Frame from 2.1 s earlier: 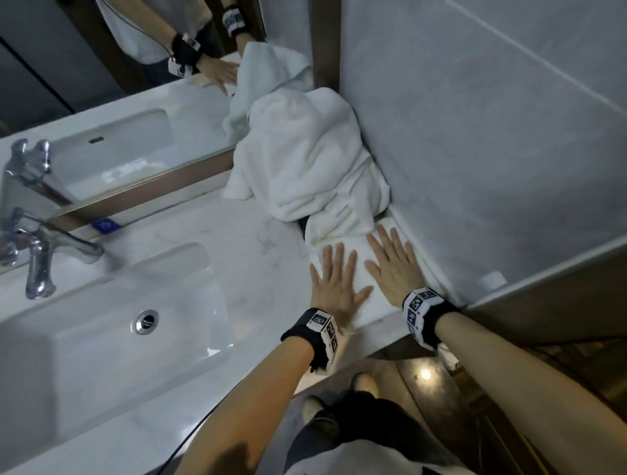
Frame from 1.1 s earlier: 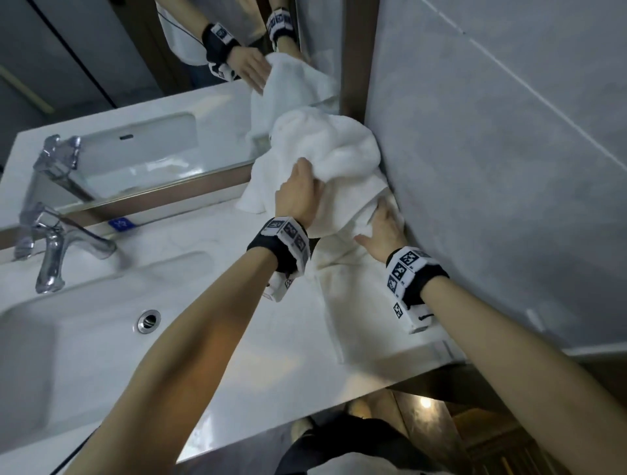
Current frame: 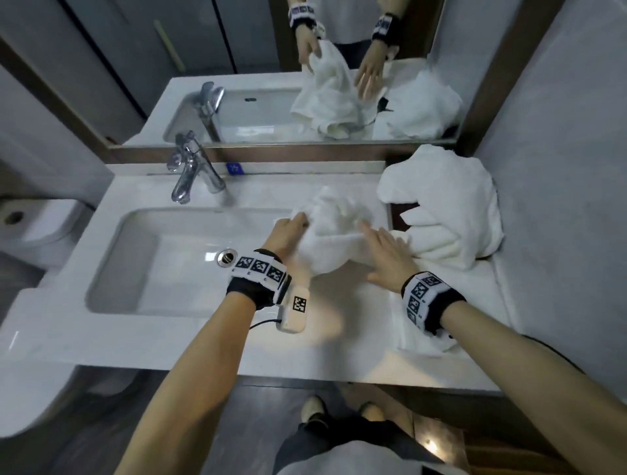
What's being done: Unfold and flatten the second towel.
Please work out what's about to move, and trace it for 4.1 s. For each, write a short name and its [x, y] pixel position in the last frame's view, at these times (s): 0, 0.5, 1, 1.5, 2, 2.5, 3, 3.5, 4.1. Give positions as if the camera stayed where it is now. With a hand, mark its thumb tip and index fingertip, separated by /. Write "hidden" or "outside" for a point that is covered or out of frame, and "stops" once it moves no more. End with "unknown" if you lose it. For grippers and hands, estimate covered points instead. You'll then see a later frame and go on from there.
white towel: [331, 230] [328, 221] [417, 195] [400, 236] [395, 234] [365, 244] [372, 242] [359, 281] [352, 240]
left hand: [304, 219]/[307, 228] [279, 201]/[268, 215] [324, 171]/[337, 180] [343, 293]/[315, 267] [342, 223]/[322, 211] [343, 222]/[347, 199] [354, 234]/[372, 217] [372, 216]/[357, 225] [378, 142]/[368, 163]
right hand: [366, 275]/[363, 223] [403, 182]/[412, 193] [490, 145]/[486, 153] [448, 247]/[468, 231] [436, 213]/[453, 189] [381, 237]/[382, 209] [388, 245]/[397, 234] [386, 233]/[390, 229] [367, 274]/[372, 250]

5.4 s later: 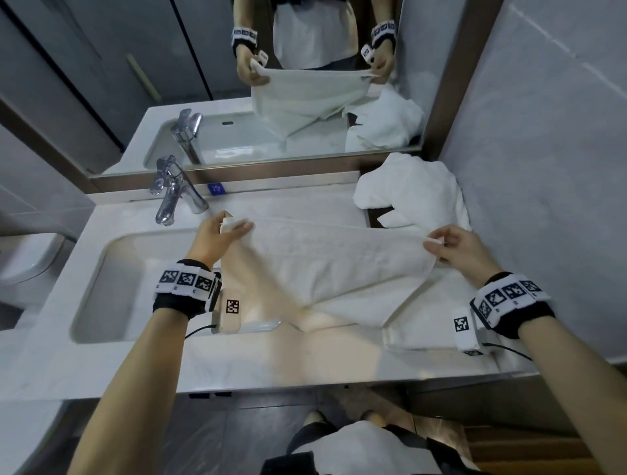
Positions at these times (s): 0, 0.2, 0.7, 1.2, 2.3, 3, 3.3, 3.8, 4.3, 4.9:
white towel: [328, 266] [329, 242] [359, 186] [357, 250] [368, 247] [368, 254] [367, 254] [370, 259] [368, 260] [368, 266]
left hand: [252, 223]/[243, 226] [233, 189]/[223, 190] [176, 115]/[172, 145] [259, 196]/[260, 200] [282, 234]/[282, 254] [283, 260]/[275, 264] [284, 301]/[280, 298] [270, 289]/[269, 294] [279, 314]/[269, 308] [264, 325]/[276, 315]
right hand: [424, 245]/[429, 240] [441, 192]/[446, 188] [563, 70]/[570, 66] [433, 177]/[429, 167] [442, 208]/[445, 212] [452, 261]/[447, 267] [440, 302]/[442, 296] [460, 303]/[465, 301] [460, 320]/[471, 312] [469, 340]/[455, 317]

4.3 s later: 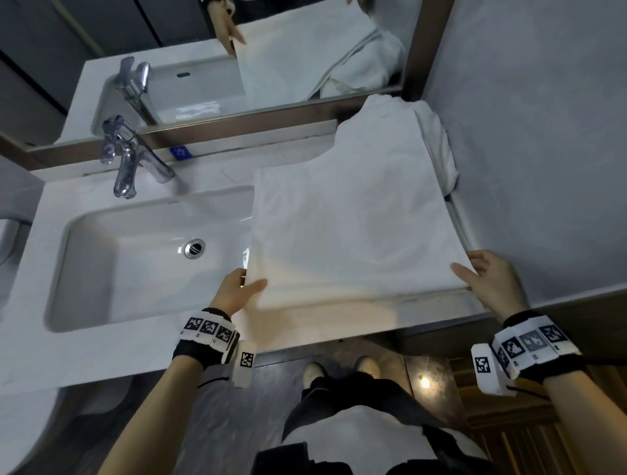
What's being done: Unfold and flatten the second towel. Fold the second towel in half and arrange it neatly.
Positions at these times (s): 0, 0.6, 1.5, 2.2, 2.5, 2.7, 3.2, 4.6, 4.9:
white towel: [353, 215] [354, 222] [334, 176] [343, 171] [344, 171] [338, 170] [328, 182] [351, 256] [352, 249]
left hand: [266, 280]/[255, 275] [251, 293]/[262, 282] [215, 181]/[222, 198] [260, 169]/[248, 170] [270, 170]/[256, 177] [262, 170]/[255, 176] [220, 185]/[222, 183] [300, 319]/[293, 292] [297, 297]/[297, 268]
right hand: [449, 267]/[459, 258] [458, 286]/[444, 265] [429, 113]/[430, 133] [392, 114]/[414, 113] [385, 118]/[394, 119] [390, 119]/[398, 121] [416, 132]/[429, 131] [446, 252]/[455, 248] [437, 261]/[454, 242]

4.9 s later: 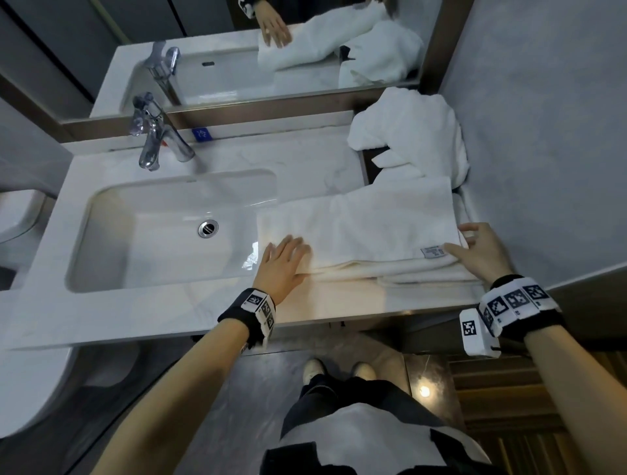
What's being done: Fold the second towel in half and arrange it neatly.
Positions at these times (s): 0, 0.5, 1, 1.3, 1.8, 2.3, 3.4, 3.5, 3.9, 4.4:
white towel: [361, 231] [356, 227] [362, 231] [361, 232] [358, 234] [363, 227] [370, 226] [356, 230] [312, 236] [305, 240]
left hand: [304, 274]/[306, 246] [328, 262]/[336, 238] [316, 272]/[331, 263] [276, 273]/[300, 263] [276, 263]/[295, 241] [357, 233]/[347, 205] [329, 219]/[318, 192] [294, 222]/[271, 204] [272, 243]/[275, 255] [275, 230]/[260, 237]
right hand: [443, 246]/[460, 229] [438, 240]/[452, 242] [447, 244]/[450, 247] [444, 244]/[456, 248] [436, 247]/[457, 231] [438, 216]/[439, 209] [399, 199]/[399, 180] [385, 200]/[385, 180] [304, 214]/[313, 183] [315, 230]/[309, 218]

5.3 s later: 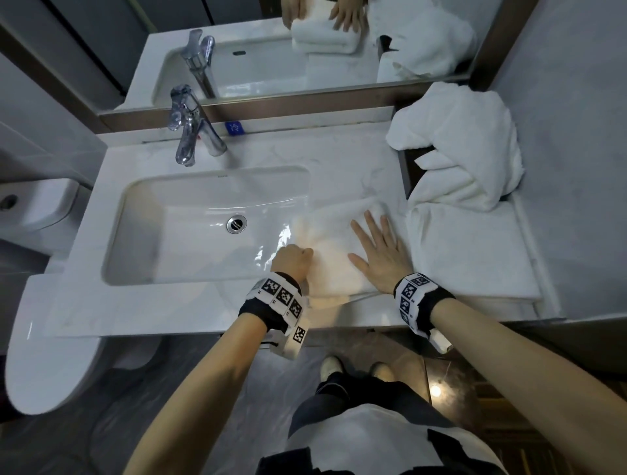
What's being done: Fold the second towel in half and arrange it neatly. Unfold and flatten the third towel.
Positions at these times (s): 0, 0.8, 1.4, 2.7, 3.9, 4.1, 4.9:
white towel: [343, 250] [341, 251] [343, 256] [476, 242] [467, 259] stops
white towel: [460, 145] [460, 145] [460, 145] [460, 145] [460, 145] [460, 130] [439, 114]
left hand: [304, 249]/[302, 264] [312, 265]/[291, 260] [338, 252]/[318, 226] [475, 236]/[469, 201] [448, 173]/[451, 150] [448, 163]/[446, 118] [403, 92]/[409, 80]
right hand: [351, 254]/[355, 222] [351, 253]/[353, 215] [344, 256]/[343, 227] [499, 232]/[514, 203] [500, 177]/[516, 157] [477, 169]/[514, 147] [445, 114]/[463, 99]

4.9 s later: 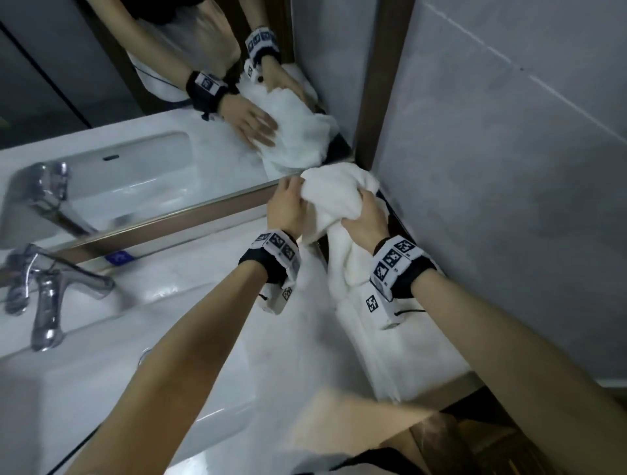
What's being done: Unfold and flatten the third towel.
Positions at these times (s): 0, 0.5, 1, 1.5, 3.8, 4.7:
white towel: [338, 206] [289, 240] [329, 275] [342, 298] [364, 304] [399, 312]
left hand: [298, 197]/[300, 183] [233, 197]/[226, 196] [261, 284]/[255, 276] [286, 355]/[250, 323] [308, 292]/[305, 294] [380, 287]/[371, 284]
right hand: [344, 212]/[356, 192] [293, 204]/[296, 196] [359, 238]/[356, 236] [396, 272]/[400, 252] [380, 300]/[381, 291] [442, 274]/[455, 281]

